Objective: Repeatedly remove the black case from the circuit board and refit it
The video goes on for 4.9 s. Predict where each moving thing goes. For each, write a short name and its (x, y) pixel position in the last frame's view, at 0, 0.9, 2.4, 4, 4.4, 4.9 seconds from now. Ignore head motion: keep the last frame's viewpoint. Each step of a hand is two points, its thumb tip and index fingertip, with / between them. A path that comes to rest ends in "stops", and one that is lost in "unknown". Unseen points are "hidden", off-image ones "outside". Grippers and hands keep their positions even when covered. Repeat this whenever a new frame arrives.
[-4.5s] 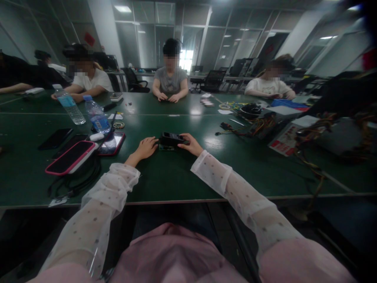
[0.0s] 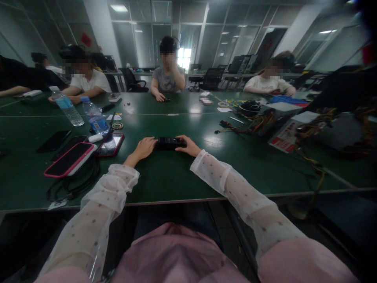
black plastic case: (170, 143) (172, 141) (193, 131) (193, 128) (180, 129) (172, 137)
right hand: (176, 150)/(176, 138) (177, 147)/(177, 136) (193, 137)/(203, 129) (194, 132)/(200, 129) (184, 135)/(187, 128) (178, 143)/(179, 133)

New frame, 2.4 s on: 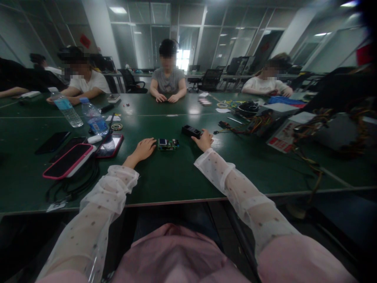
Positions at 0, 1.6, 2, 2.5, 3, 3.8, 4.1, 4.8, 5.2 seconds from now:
black plastic case: (192, 132) (192, 129) (179, 130) (171, 138) (169, 144) stops
right hand: (192, 138)/(202, 130) (193, 133)/(199, 129) (183, 136)/(187, 129) (177, 144)/(178, 134) (174, 151)/(175, 141) stops

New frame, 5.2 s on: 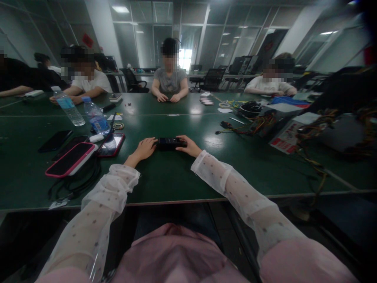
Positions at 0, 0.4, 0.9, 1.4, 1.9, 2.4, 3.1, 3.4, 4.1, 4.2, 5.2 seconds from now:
black plastic case: (171, 143) (171, 143) (173, 137) (196, 126) (195, 132) (195, 132) (195, 132) (195, 132) (190, 127) (188, 126) (171, 143)
right hand: (176, 149)/(176, 138) (177, 149)/(177, 139) (179, 143)/(181, 134) (196, 132)/(204, 126) (196, 136)/(204, 131) (200, 128)/(211, 123) (191, 135)/(210, 123) (192, 138)/(207, 125) unknown

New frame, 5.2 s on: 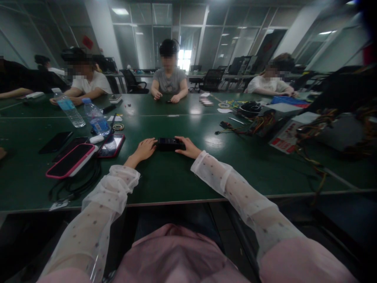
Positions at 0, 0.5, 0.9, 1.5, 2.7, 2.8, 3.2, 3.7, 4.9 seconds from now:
black plastic case: (170, 144) (171, 144) (171, 143) (173, 133) (174, 126) (175, 125) (188, 119) (189, 125) (188, 124)
left hand: (155, 146)/(157, 141) (156, 146)/(157, 141) (156, 145)/(157, 141) (160, 132)/(158, 135) stops
right hand: (176, 151)/(175, 137) (176, 150)/(175, 137) (176, 149)/(176, 139) (177, 139)/(177, 130) (178, 133)/(178, 125) (178, 131)/(179, 123) (189, 126)/(195, 122) (189, 130)/(196, 125) (190, 129)/(195, 125)

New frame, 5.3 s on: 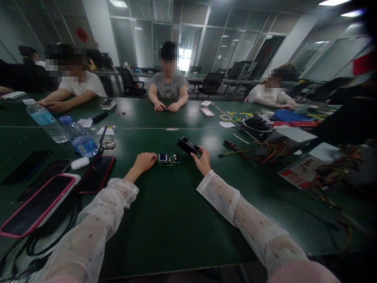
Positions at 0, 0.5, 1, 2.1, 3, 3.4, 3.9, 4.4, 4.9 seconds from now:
black plastic case: (190, 147) (174, 155) (170, 159) (171, 160) (173, 160) (173, 160) (173, 159) (171, 162) (169, 161)
right hand: (192, 153)/(197, 147) (179, 160)/(181, 149) (177, 166)/(177, 154) (177, 167)/(178, 156) (177, 166)/(178, 155) (177, 166)/(178, 155) (177, 166)/(178, 155) (175, 169)/(175, 157) (174, 168)/(175, 156)

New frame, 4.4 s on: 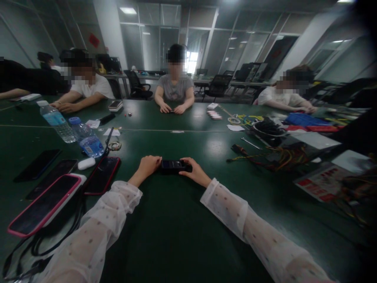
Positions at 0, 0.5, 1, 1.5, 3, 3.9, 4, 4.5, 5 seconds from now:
black plastic case: (176, 166) (175, 164) (175, 161) (200, 150) (198, 152) (175, 161) (175, 162) (176, 160) (177, 158)
right hand: (180, 173)/(181, 160) (180, 172)/(180, 160) (182, 167)/(185, 156) (201, 155)/(210, 151) (198, 158)/(206, 153) (180, 169)/(183, 157) (180, 169)/(182, 158) (180, 166)/(181, 154) (181, 164)/(183, 154)

